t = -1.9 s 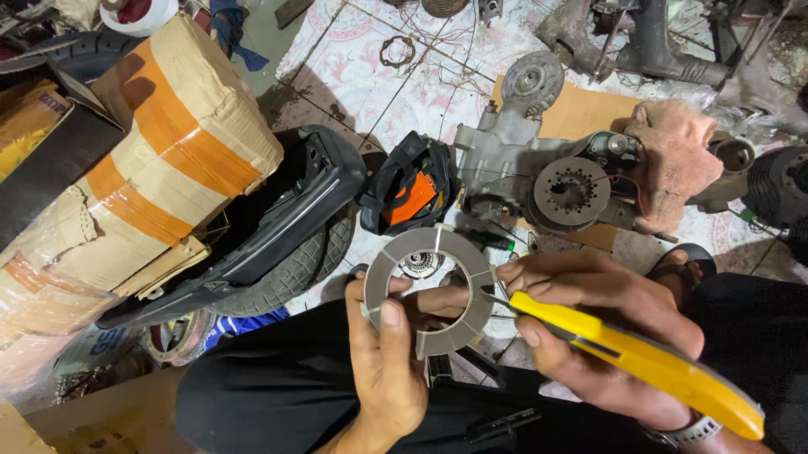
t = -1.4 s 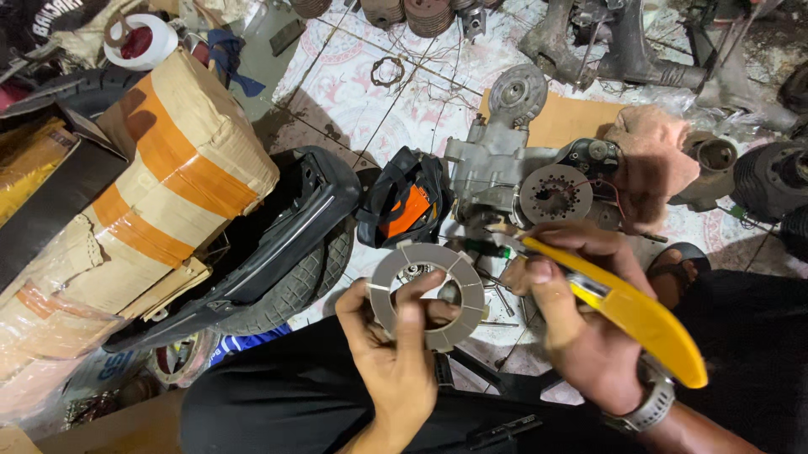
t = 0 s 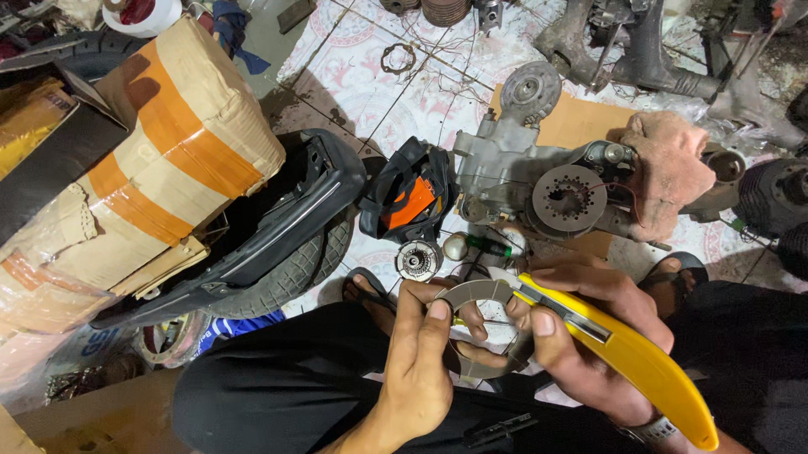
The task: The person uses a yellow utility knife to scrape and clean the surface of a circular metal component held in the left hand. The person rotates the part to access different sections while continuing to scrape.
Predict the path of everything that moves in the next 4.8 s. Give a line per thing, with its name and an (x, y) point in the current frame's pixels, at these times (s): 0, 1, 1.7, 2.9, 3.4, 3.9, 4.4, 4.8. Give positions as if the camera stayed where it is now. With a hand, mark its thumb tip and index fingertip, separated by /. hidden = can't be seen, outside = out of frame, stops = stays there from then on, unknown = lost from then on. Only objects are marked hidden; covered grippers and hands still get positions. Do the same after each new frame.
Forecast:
ring-shaped metal clutch plate: (482, 328) (461, 333) (466, 325) stops
yellow utility knife: (619, 347) (533, 378) (503, 381) (498, 381) (499, 383) (499, 383) (499, 383) (512, 382)
left hand: (438, 307)/(455, 304) (426, 309)/(431, 314) (426, 320)/(429, 320) (422, 316)/(423, 323) (422, 319)/(425, 322) (422, 315)/(425, 320) stops
right hand: (538, 317)/(544, 279) (485, 347)/(494, 318) (468, 357)/(477, 327) (461, 333)/(473, 320) (461, 337)/(472, 323) (458, 341)/(470, 323) (456, 350)/(467, 325) (473, 369)/(473, 320)

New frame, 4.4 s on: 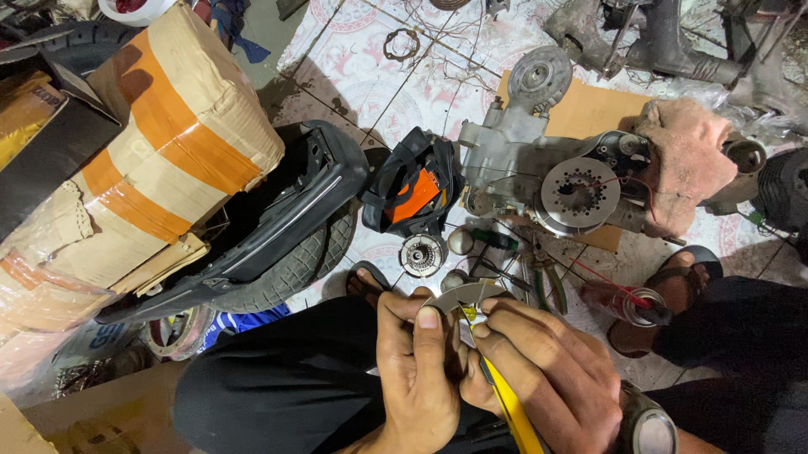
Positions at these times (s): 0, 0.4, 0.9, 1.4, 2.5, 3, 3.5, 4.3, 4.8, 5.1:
yellow utility knife: (509, 401) (523, 398) (520, 396) (518, 397) (524, 398) (536, 398) (537, 396) (540, 391) (555, 390) (573, 389)
right hand: (463, 364)/(475, 336) (480, 382)/(481, 331) (474, 372)/(476, 329) (475, 373)/(479, 330) (478, 380)/(481, 332) (479, 374)/(483, 330) (481, 375)/(485, 329) (488, 380)/(491, 327) (492, 356)/(492, 323) (497, 345)/(499, 316)

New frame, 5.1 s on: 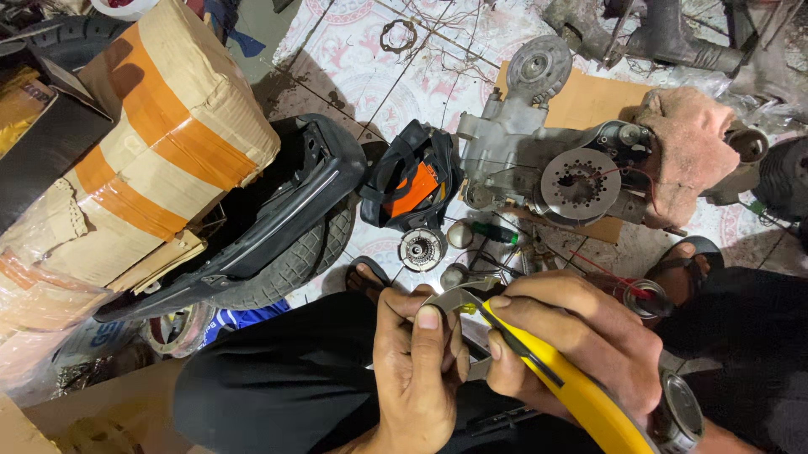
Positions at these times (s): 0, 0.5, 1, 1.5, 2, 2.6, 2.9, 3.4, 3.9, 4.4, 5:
yellow utility knife: (572, 385) (590, 383) (597, 383) (594, 382) (593, 385) (597, 382) (597, 379) (600, 381) (591, 386) (592, 385) (596, 380)

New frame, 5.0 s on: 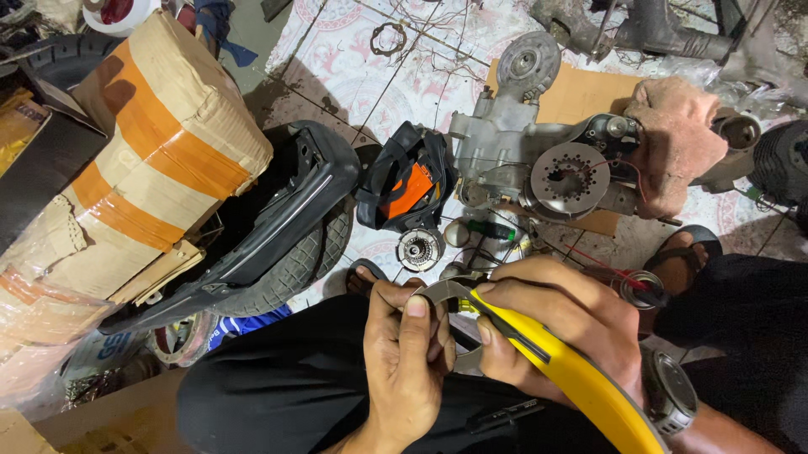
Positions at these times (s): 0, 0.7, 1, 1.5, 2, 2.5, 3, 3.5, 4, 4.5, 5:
yellow utility knife: (572, 371) (573, 374) (570, 382) (567, 380) (554, 384) (547, 381) (547, 382) (547, 383) (555, 382) (550, 378) (571, 377)
right hand: (480, 324)/(483, 295) (479, 320)/(476, 298) (478, 335)/(475, 313) (482, 319)/(481, 301) (470, 333)/(468, 300) (469, 330)/(470, 301) (471, 331)/(474, 307) (471, 330)/(473, 306) (474, 334)/(476, 310) (464, 330)/(467, 305) (477, 329)/(477, 308)

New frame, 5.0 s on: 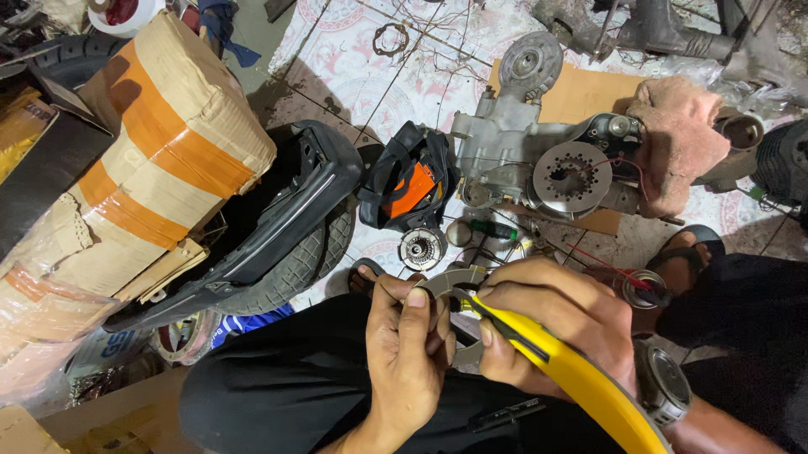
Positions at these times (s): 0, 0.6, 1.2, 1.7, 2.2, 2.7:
ring-shaped metal clutch plate: (456, 317) (454, 319) (450, 296) (469, 270) (478, 266) (470, 292)
yellow utility knife: (572, 371) (559, 368) (563, 296) (585, 267) (670, 231) (595, 246)
left hand: (417, 295)/(418, 308) (417, 291)/(417, 307) (444, 290)/(413, 288) (365, 224)/(409, 245) (448, 262)/(460, 251) (441, 262)/(463, 275)
right hand: (479, 323)/(479, 304) (475, 320)/(483, 289) (493, 268)/(488, 233) (509, 240)/(514, 213) (599, 192)/(587, 178) (514, 257)/(508, 227)

